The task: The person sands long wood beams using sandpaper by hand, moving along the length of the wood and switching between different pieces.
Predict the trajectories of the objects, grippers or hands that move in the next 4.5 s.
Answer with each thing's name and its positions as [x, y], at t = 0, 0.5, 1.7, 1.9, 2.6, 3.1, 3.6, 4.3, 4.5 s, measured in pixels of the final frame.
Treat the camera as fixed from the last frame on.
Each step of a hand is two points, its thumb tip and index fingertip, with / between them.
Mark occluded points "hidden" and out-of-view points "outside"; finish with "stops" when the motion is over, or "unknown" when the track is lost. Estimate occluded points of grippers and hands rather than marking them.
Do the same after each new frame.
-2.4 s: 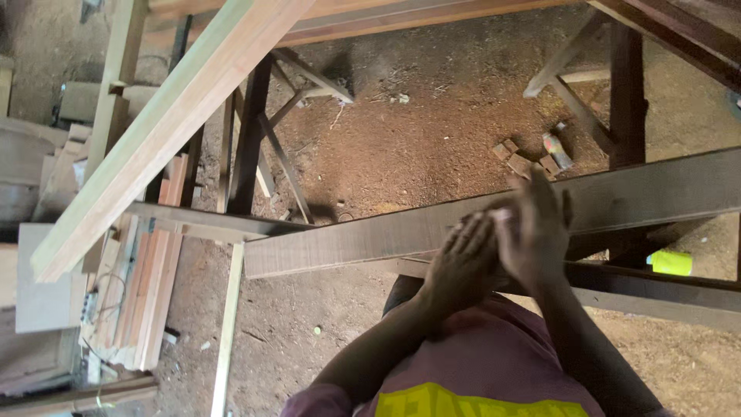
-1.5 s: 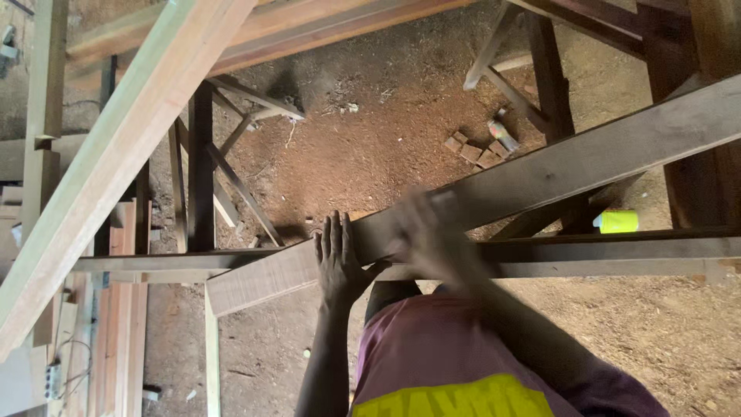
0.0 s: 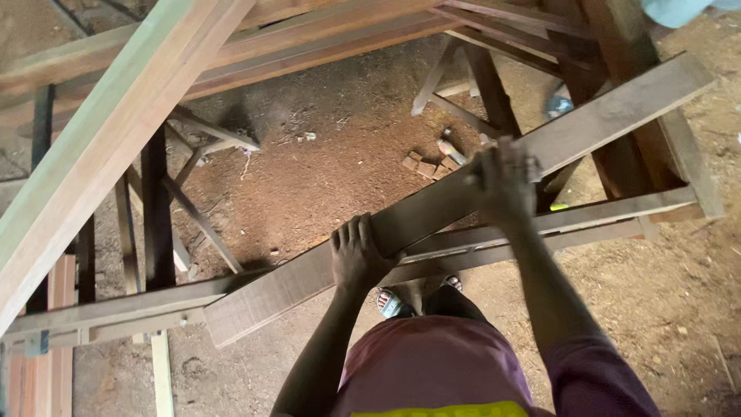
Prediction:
long brown wooden plank: [457, 197] [476, 189] [503, 174] [506, 173] [513, 165] [506, 171] [503, 175] [500, 173] [508, 167]
folded reddish-brown sandpaper: [505, 170] [443, 202] [591, 135] [581, 141] [545, 164] [578, 135] [611, 106] [619, 111] [686, 78]
left hand: [403, 255]/[365, 214] [403, 259]/[360, 213] [469, 232]/[433, 184] [481, 229]/[438, 179] [507, 211]/[487, 155] [499, 204]/[473, 153] [498, 202]/[476, 154] [504, 209]/[486, 157] [516, 202]/[508, 155]
right hand: [454, 181]/[472, 156] [415, 219]/[423, 183] [535, 166]/[557, 130] [524, 194]/[534, 153] [526, 197]/[531, 155] [556, 151]/[576, 115] [560, 133]/[581, 96] [579, 144]/[580, 115] [614, 134]/[606, 111]

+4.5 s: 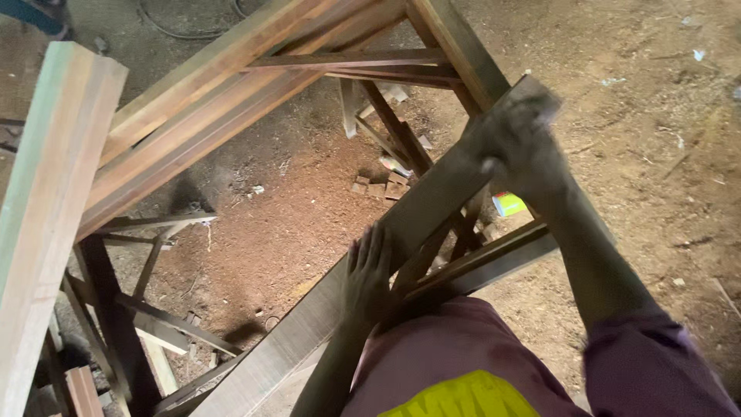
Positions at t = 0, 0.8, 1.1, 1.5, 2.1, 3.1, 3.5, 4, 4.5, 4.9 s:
long brown wooden plank: [388, 241] [394, 235] [393, 237] [380, 251] [366, 262] [377, 269] [380, 272] [361, 269] [366, 276] [357, 289]
folded reddish-brown sandpaper: [521, 118] [518, 107] [497, 133] [516, 125] [513, 196] [582, 170] [499, 182] [494, 158] [449, 203] [510, 155]
left hand: [407, 274]/[382, 231] [410, 267]/[387, 225] [413, 264]/[386, 224] [408, 264]/[381, 220] [399, 278]/[352, 236] [395, 303]/[369, 239] [391, 301]/[372, 251] [346, 303]/[313, 280] [342, 327]/[305, 303] [431, 280]/[395, 226]
right hand: [469, 194]/[457, 168] [501, 130]/[492, 111] [501, 127]/[501, 90] [479, 183]/[476, 137] [521, 171]/[519, 164] [586, 164]/[593, 164] [495, 195]/[531, 163] [477, 177]/[488, 139] [438, 219]/[445, 185] [489, 177]/[487, 168]

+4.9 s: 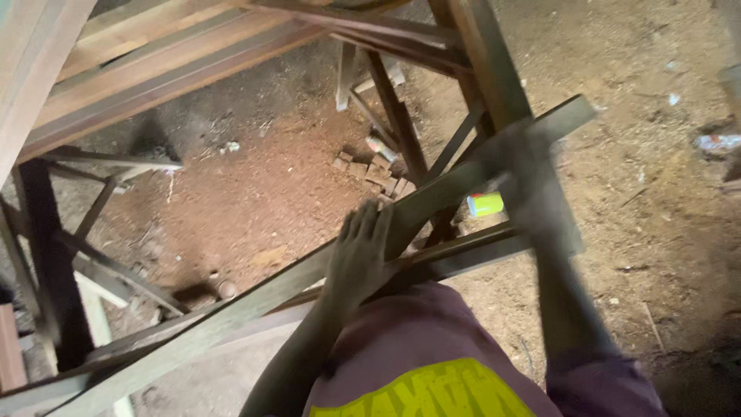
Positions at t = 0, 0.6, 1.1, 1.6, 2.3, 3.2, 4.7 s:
long brown wooden plank: [336, 257] [343, 257] [344, 256] [336, 257] [339, 256] [399, 205] [385, 216]
folded reddish-brown sandpaper: [513, 147] [517, 149] [547, 131] [564, 126] [449, 196] [413, 204] [329, 251]
left hand: [409, 260]/[385, 199] [417, 241]/[399, 188] [419, 239]/[402, 187] [418, 240]/[402, 188] [425, 246]/[403, 188] [423, 233]/[423, 193] [346, 284]/[341, 249]
right hand: [488, 165]/[488, 157] [512, 165]/[512, 131] [519, 156]/[520, 128] [531, 153]/[540, 147] [431, 240]/[446, 185] [442, 146]/[452, 150] [403, 174]/[411, 133]

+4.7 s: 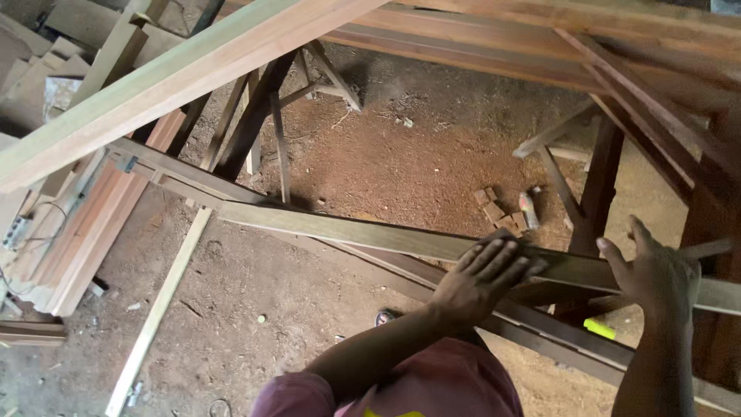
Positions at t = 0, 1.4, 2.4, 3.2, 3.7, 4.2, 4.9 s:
long brown wooden plank: [544, 265] [503, 248] [521, 257] [494, 246] [484, 239] [443, 239] [487, 255]
folded reddish-brown sandpaper: [509, 255] [419, 230] [477, 246] [350, 222] [309, 211] [271, 210] [323, 218]
left hand: [502, 291]/[523, 261] [425, 261]/[440, 229] [507, 267]/[503, 230] [377, 224]/[365, 212] [344, 204]/[318, 181] [301, 206]/[281, 189] [337, 222]/[341, 206]
right hand: [598, 245]/[636, 218] [539, 227]/[548, 198] [530, 228]/[546, 199] [509, 224]/[508, 215] [494, 213]/[498, 204] [387, 219]/[411, 220] [386, 220]/[405, 235]

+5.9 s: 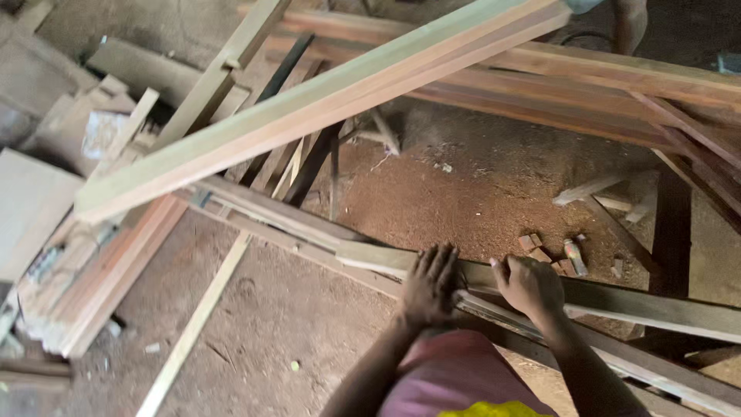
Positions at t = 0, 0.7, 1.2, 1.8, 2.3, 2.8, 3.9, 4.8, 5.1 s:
long brown wooden plank: [585, 294] [551, 282] [557, 285] [552, 287] [551, 281] [553, 285] [570, 289] [549, 294] [547, 290]
folded reddish-brown sandpaper: [438, 269] [357, 248] [384, 245] [422, 256] [427, 255] [416, 252] [457, 251] [446, 250] [449, 252]
left hand: [458, 289]/[451, 253] [393, 244]/[369, 226] [414, 253]/[399, 246] [450, 272]/[436, 245] [432, 266]/[423, 241] [443, 265]/[433, 247] [389, 239]/[366, 227] [358, 244]/[322, 251] [359, 245]/[324, 249]
right hand: [493, 262]/[512, 276] [511, 260]/[532, 274] [509, 258]/[528, 270] [505, 260]/[521, 267] [505, 261]/[526, 275] [508, 260]/[521, 268] [464, 259]/[452, 238] [456, 265]/[470, 254] [456, 263]/[465, 253]

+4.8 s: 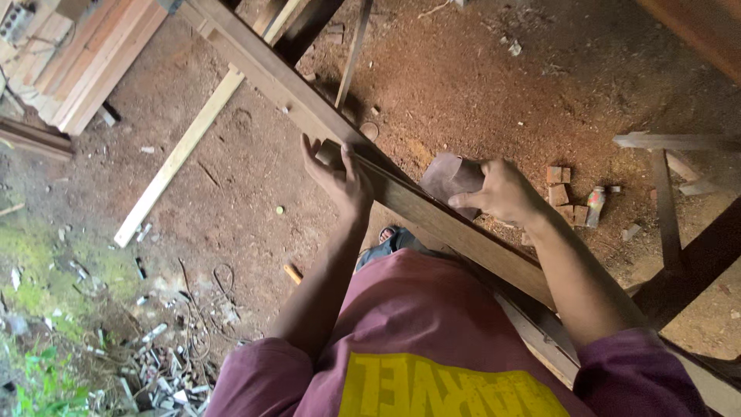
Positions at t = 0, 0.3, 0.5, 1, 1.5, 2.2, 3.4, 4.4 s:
long brown wooden plank: [538, 284] [539, 282] [536, 281] [525, 279] [512, 275] [507, 272] [503, 267] [508, 273]
folded reddish-brown sandpaper: [452, 183] [452, 189] [451, 192] [423, 181] [393, 160] [371, 143] [389, 160] [399, 182]
left hand: [346, 142]/[299, 135] [347, 144]/[300, 135] [344, 147]/[304, 135] [334, 156]/[302, 139] [332, 157]/[297, 141] [332, 156]/[296, 139] [327, 148]/[287, 130] [342, 129]/[299, 111]
right hand: [455, 204]/[477, 198] [454, 206]/[470, 197] [450, 206]/[455, 185] [427, 195]/[439, 190] [400, 179]/[406, 173] [378, 168]/[388, 164] [365, 145]/[378, 159] [408, 192]/[422, 194]

